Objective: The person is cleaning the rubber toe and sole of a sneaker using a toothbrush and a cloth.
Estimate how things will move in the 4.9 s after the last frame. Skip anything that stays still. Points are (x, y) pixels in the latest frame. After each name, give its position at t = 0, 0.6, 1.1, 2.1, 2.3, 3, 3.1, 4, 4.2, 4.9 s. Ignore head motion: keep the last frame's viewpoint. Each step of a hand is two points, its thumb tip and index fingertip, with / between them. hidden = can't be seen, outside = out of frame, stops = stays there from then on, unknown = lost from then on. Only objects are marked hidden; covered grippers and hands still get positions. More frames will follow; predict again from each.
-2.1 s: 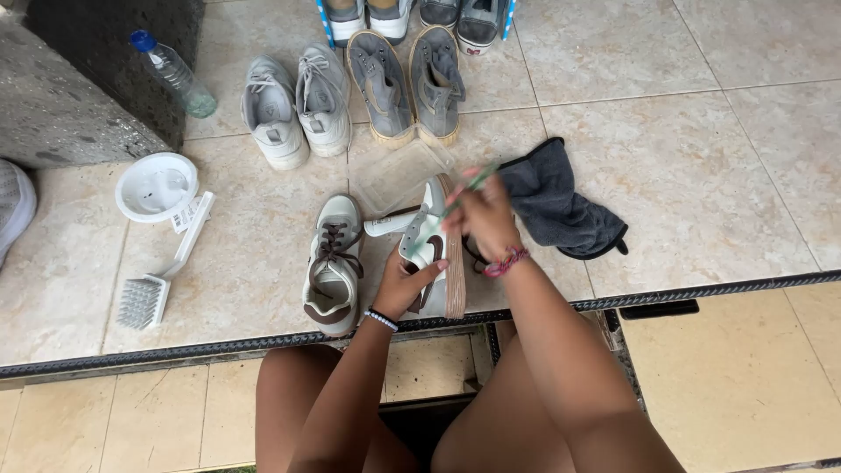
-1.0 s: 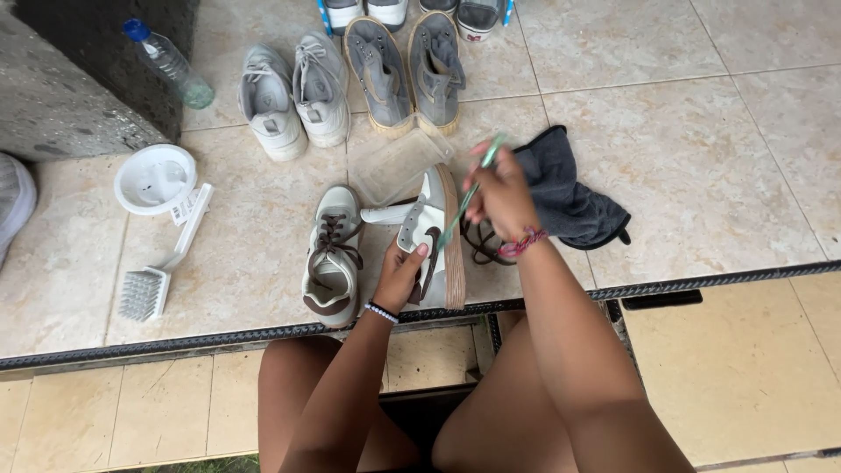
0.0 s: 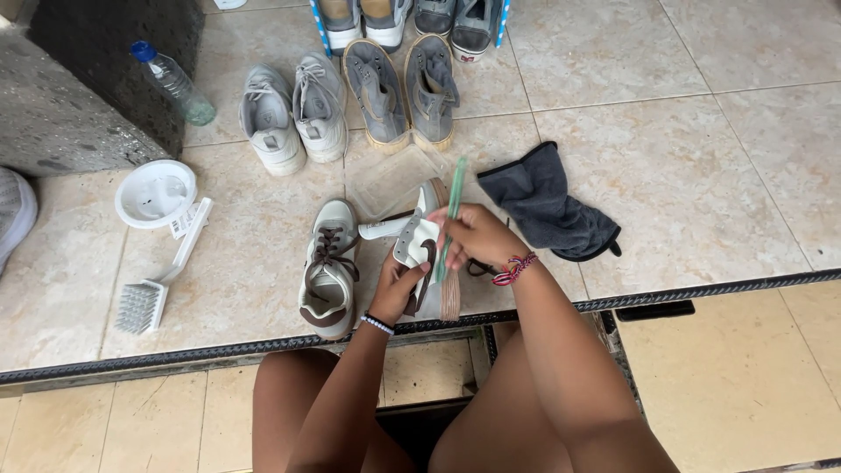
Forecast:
green toothbrush: (451, 219) (447, 238) (458, 231) (460, 220) (450, 250) (470, 209) (458, 226) (464, 223) (453, 231) (468, 220)
left hand: (426, 262)/(420, 232) (424, 258)/(418, 228) (423, 259)/(417, 233) (432, 269)/(431, 256) stops
right hand: (442, 222)/(431, 219) (438, 231)/(440, 192) (464, 209)/(462, 198) (463, 196)/(461, 191) (445, 220)/(442, 221) (476, 182)/(474, 184) (457, 199)/(456, 201) (465, 199)/(464, 199) (453, 205)/(452, 205) (472, 196)/(470, 198)

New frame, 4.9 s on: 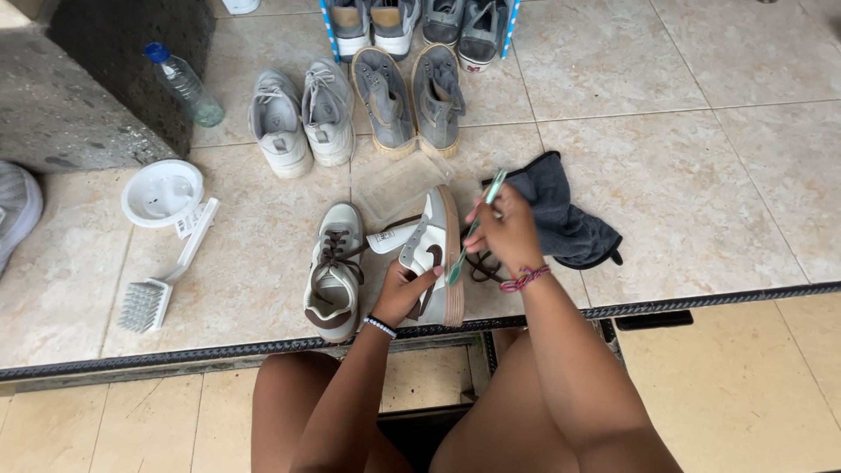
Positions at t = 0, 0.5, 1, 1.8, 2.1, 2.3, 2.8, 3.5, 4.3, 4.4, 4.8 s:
green toothbrush: (476, 226) (465, 239) (450, 257) (471, 218) (454, 240) (475, 220) (476, 223) (453, 254) (471, 225) (461, 252) (471, 235)
left hand: (433, 271)/(434, 259) (437, 268)/(437, 253) (438, 266)/(437, 247) (433, 263)/(431, 244) (435, 263)/(434, 243) (434, 266)/(433, 245) (435, 267)/(425, 237) (435, 264)/(419, 250) (431, 261)/(407, 241) (432, 260)/(411, 238) (435, 262)/(414, 231)
right hand: (480, 203)/(477, 204) (467, 214)/(464, 217) (448, 231)/(446, 230) (473, 197)/(474, 196) (452, 216)/(451, 218) (480, 197)/(479, 199) (478, 198)/(477, 202) (446, 229)/(446, 234) (480, 202)/(474, 202) (461, 221)/(457, 227) (468, 209)/(464, 213)

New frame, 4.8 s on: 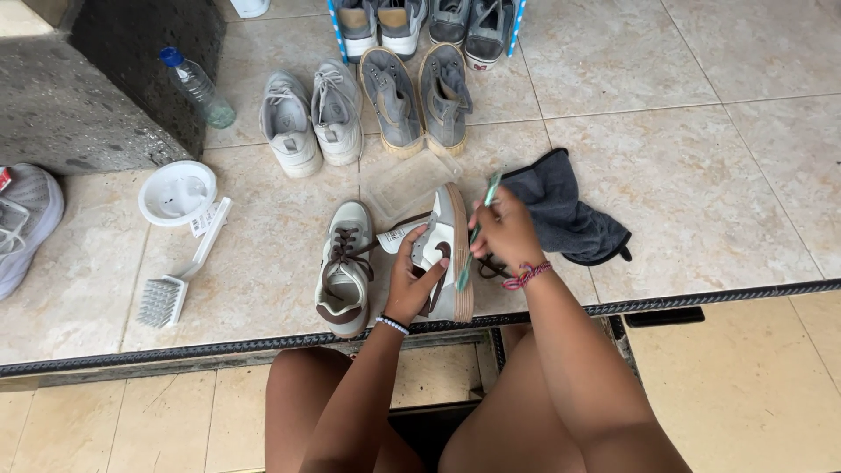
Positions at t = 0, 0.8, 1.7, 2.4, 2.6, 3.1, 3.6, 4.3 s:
green toothbrush: (480, 230) (469, 217) (468, 236) (482, 219) (474, 232) (474, 221) (466, 241) (480, 227)
right hand: (477, 204)/(473, 209) (476, 193)/(475, 191) (464, 208)/(464, 214) (488, 194)/(484, 196) (473, 207)/(472, 209) (472, 194)/(474, 194) (455, 217)/(453, 212) (485, 203)/(483, 203)

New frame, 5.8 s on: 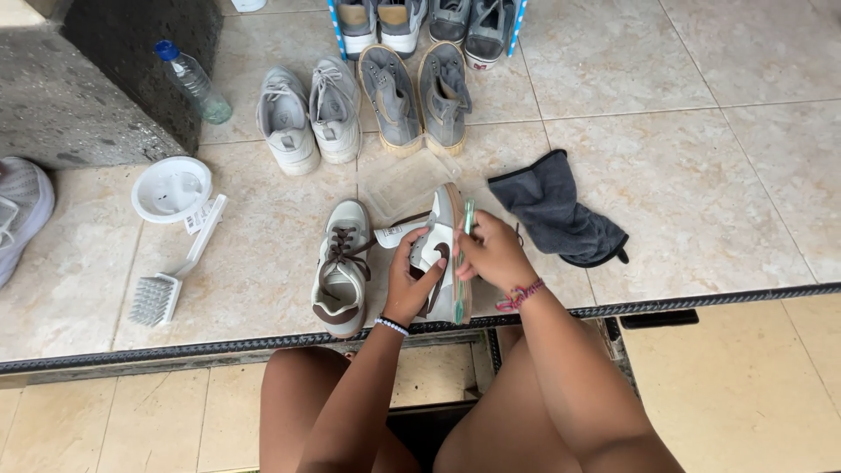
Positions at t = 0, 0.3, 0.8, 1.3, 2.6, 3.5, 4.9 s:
green toothbrush: (464, 261) (481, 226) (482, 221) (480, 213) (466, 248) (471, 227) (465, 232)
right hand: (458, 236)/(455, 235) (484, 204)/(481, 204) (485, 197)/(484, 197) (483, 189)/(483, 188) (462, 223)/(460, 220) (471, 200)/(469, 203) (464, 207)/(462, 209)

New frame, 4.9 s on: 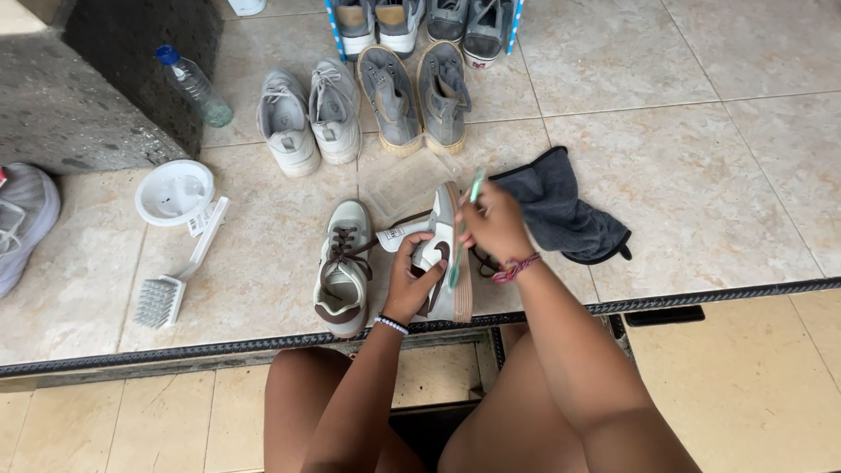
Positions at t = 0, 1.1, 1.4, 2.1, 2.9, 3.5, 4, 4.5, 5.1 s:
green toothbrush: (465, 229) (475, 222) (480, 204) (458, 185) (464, 189) (475, 177) (492, 192) (498, 186) (477, 210)
left hand: (442, 258)/(430, 236) (443, 259)/(430, 236) (441, 257)/(429, 236) (432, 252)/(416, 248) (454, 273)/(439, 234) (453, 272)/(440, 234) (450, 264)/(435, 237) stops
right hand: (464, 203)/(462, 205) (475, 196)/(473, 199) (484, 183)/(484, 183) (476, 173)/(459, 166) (468, 187)/(461, 182) (524, 170)/(502, 159) (514, 170)/(507, 166) (502, 178)/(508, 167) (477, 186)/(470, 204)

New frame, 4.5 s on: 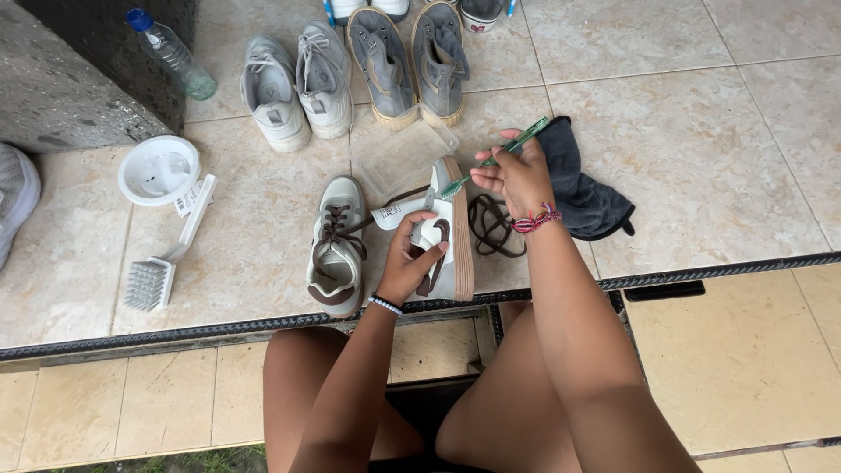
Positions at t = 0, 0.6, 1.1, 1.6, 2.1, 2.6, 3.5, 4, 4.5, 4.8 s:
green toothbrush: (494, 158) (471, 184) (495, 148) (474, 178) (460, 204) (476, 188) (468, 183) (477, 164) (481, 154) (479, 154)
left hand: (442, 241)/(426, 212) (438, 237)/(430, 215) (435, 235)/(434, 222) (428, 227)/(412, 237) (433, 225)/(416, 263) (425, 220)/(425, 259) (454, 209)/(449, 205) (435, 216)/(435, 213) (438, 221)/(436, 211) (436, 224)/(434, 215)
right hand: (498, 149)/(504, 137) (471, 158)/(465, 177) (500, 126)/(487, 146) (472, 152)/(468, 179) (449, 172)/(450, 213) (464, 168)/(467, 195) (456, 159)/(459, 186) (478, 138)/(471, 166) (485, 133)/(472, 156) (482, 124)/(471, 160)

